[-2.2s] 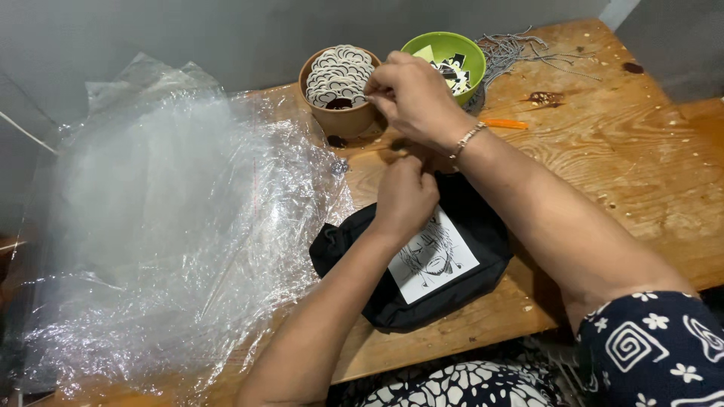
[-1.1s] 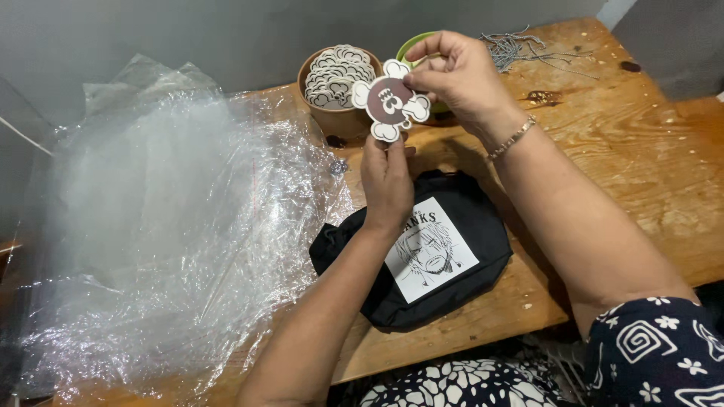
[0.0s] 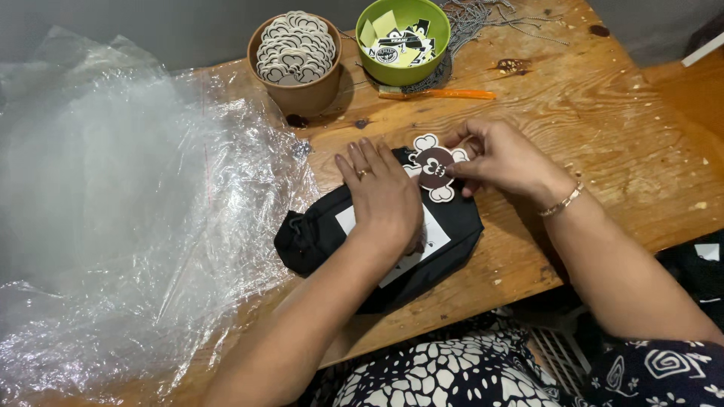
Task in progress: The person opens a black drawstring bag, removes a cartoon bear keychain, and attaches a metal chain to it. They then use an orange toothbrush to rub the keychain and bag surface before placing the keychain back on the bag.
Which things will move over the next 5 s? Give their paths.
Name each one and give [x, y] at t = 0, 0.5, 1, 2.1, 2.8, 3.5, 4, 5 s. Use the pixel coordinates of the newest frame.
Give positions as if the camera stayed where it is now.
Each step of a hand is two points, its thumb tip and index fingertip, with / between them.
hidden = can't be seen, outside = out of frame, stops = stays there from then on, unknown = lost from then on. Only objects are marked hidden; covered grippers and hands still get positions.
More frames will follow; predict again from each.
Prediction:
brown and white cartoon crossbones keychain: [434, 168] [434, 179] [423, 180] [422, 185] [423, 183] [424, 179] [424, 181] [418, 160]
small metal ball chain: hidden hidden hidden hidden hidden [441, 93] [434, 118] [418, 133]
left hand: [413, 180]/[379, 146] [424, 182]/[390, 149] [410, 184]/[383, 155] [410, 168]/[389, 144] [411, 165]/[393, 144] [411, 158]/[404, 140] [420, 177]/[406, 155] [419, 142]/[414, 120]
right hand: [446, 176]/[445, 148] [441, 183]/[457, 161] [426, 194]/[442, 165] [438, 99]/[429, 92] [419, 94]/[422, 89] [447, 86]/[445, 84] [436, 121]/[436, 118] [420, 134]/[435, 131]

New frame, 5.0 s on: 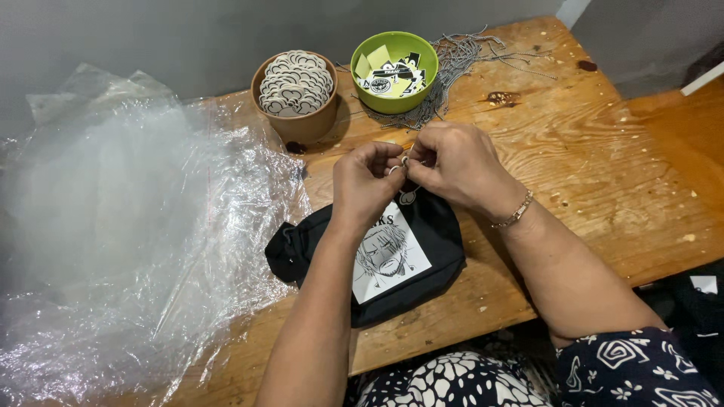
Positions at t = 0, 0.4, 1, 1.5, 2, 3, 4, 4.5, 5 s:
brown and white cartoon crossbones keychain: [407, 187] [409, 184] [411, 188] [413, 187] [408, 187] [409, 195] [415, 192] [444, 220] [465, 230]
small metal ball chain: [406, 162] [402, 161] [402, 163] [402, 161] [400, 161] [418, 153] [414, 157] [430, 178] [454, 193]
left hand: [408, 170]/[404, 149] [406, 170]/[401, 148] [401, 160]/[402, 160] [409, 163]/[410, 160] [410, 159]/[412, 161] [387, 157]/[382, 158] [386, 145]/[386, 148] [398, 149]/[392, 155] [402, 172]/[403, 169]
right hand: [407, 163]/[422, 161] [405, 161]/[412, 156] [403, 167]/[402, 161] [406, 165]/[406, 157] [399, 168]/[405, 157] [429, 161]/[402, 143] [394, 167]/[392, 152] [413, 193]/[417, 189] [435, 203]/[438, 201]

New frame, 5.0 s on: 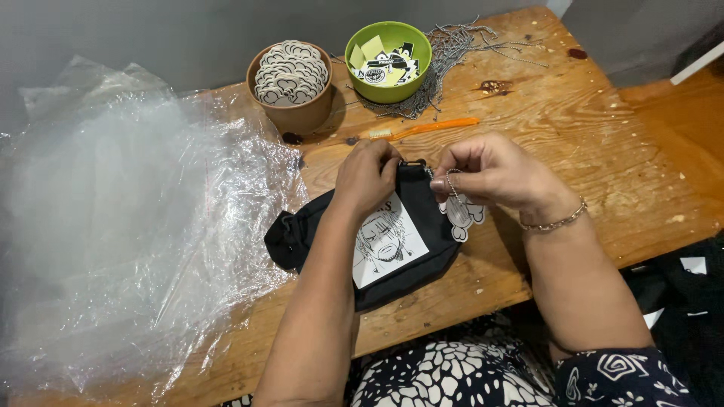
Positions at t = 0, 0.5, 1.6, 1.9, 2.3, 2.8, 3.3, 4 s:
black pouch with white portrait print: [372, 235] [373, 234] [369, 241] [370, 245] [369, 253] [369, 257] [366, 256] [377, 240]
brown and white cartoon crossbones keychain: [460, 211] [489, 236] [471, 227] [465, 227] [455, 224] [420, 115] stops
small metal ball chain: [449, 177] [451, 191] [420, 175] [414, 180] [405, 183] [394, 190] [406, 193] [402, 165]
left hand: [398, 160]/[398, 158] [413, 168]/[395, 166] [389, 165]/[387, 174] [390, 172]/[388, 175] [389, 176]/[386, 175] [388, 179]/[383, 182] [380, 172]/[372, 182] [388, 152]/[387, 160]
right hand: [431, 188]/[434, 186] [451, 196]/[453, 191] [417, 183]/[414, 178] [413, 184]/[415, 180] [407, 182]/[407, 180] [397, 190]/[401, 185] [405, 189]/[407, 187] [398, 164]/[396, 158]

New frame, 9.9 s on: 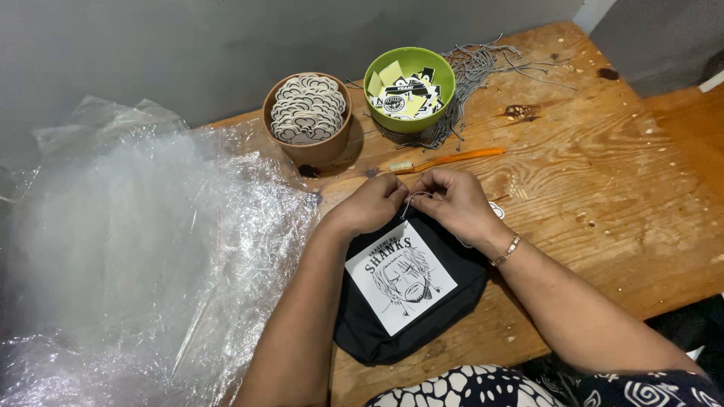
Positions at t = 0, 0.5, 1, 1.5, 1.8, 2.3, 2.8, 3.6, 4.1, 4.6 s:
brown and white cartoon crossbones keychain: [489, 219] [489, 219] [489, 219] [489, 219] [489, 219] [468, 227] [467, 231] [461, 239] [439, 246] [447, 251]
small metal ball chain: [409, 200] [407, 203] [405, 204] [412, 196] [413, 190] stops
left hand: [405, 189]/[403, 202] [409, 202]/[415, 201] [404, 200]/[407, 199] [414, 199]/[415, 191] [414, 190]/[414, 185] [408, 184]/[408, 180] [411, 193]/[410, 179] [394, 180]/[392, 163] [401, 175]/[401, 160] [407, 181]/[408, 165]
right hand: [410, 200]/[410, 190] [411, 202]/[408, 193] [409, 203]/[407, 194] [415, 198]/[409, 188] [414, 193]/[409, 180] [409, 186]/[409, 172] [411, 190]/[409, 177] [410, 192]/[408, 181] [421, 179]/[410, 173] [413, 187]/[404, 179]

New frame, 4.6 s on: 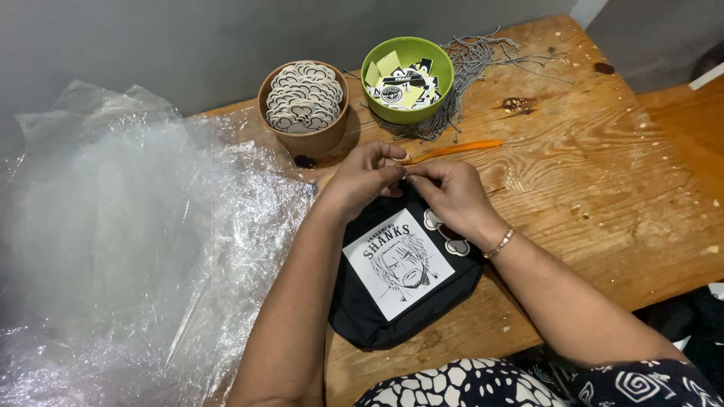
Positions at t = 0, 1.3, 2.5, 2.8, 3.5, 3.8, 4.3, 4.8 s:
small metal ball chain: [407, 176] [422, 191] [413, 186] [414, 186] [418, 177] [421, 176] [416, 177] [418, 183]
left hand: [404, 172]/[405, 156] [434, 202]/[429, 195] [409, 171]/[403, 157] [409, 173]/[404, 153] [419, 177]/[420, 167] [421, 172]/[421, 164] [407, 186]/[408, 184] [407, 188]/[417, 176]
right hand: [410, 178]/[401, 170] [416, 183]/[418, 179] [418, 196]/[418, 190] [413, 200]/[413, 193] [418, 184]/[419, 172] [412, 190]/[410, 183] [415, 180]/[416, 173] [410, 194]/[413, 178]

